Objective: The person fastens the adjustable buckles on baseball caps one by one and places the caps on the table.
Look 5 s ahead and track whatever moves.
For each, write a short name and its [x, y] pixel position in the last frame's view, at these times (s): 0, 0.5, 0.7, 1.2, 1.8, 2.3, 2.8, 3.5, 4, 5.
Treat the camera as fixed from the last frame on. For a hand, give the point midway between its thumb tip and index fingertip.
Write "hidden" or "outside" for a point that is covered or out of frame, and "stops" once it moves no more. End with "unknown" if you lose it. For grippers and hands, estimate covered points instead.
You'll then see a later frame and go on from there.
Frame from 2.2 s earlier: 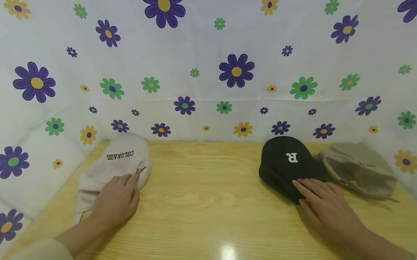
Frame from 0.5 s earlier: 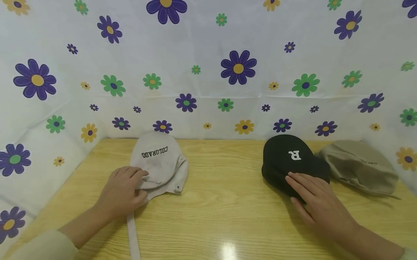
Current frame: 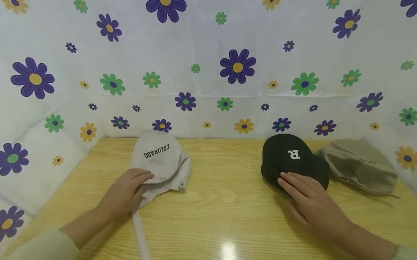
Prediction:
pale COLORADO baseball cap: [160, 165] [171, 165] [178, 167] [200, 170] [225, 175] [226, 175] [225, 176] stops
left hand: [147, 176] [159, 180] [167, 179] [187, 184] [209, 187] [203, 186] [201, 202] [198, 238] [211, 224] [212, 215]
right hand: [271, 187] [264, 192] [260, 191] [250, 196] [236, 201] [239, 202] [239, 205] [238, 206] [237, 209] [235, 208]

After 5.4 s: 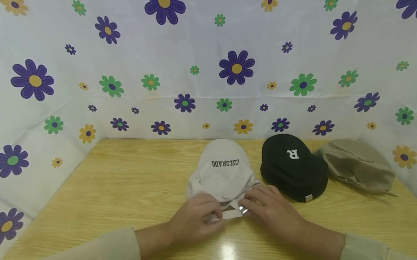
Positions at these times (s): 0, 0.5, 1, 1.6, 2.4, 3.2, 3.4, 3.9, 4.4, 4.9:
right hand: [234, 204] [234, 204] [230, 202] [227, 202] [224, 203] stops

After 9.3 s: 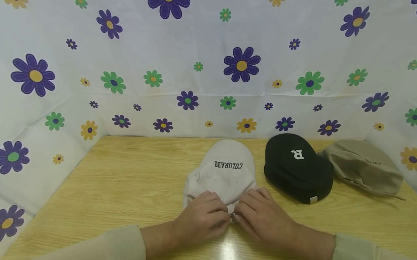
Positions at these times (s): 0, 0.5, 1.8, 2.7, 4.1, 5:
left hand: [220, 214] [222, 214] [223, 207] [226, 204] [226, 208] [225, 208]

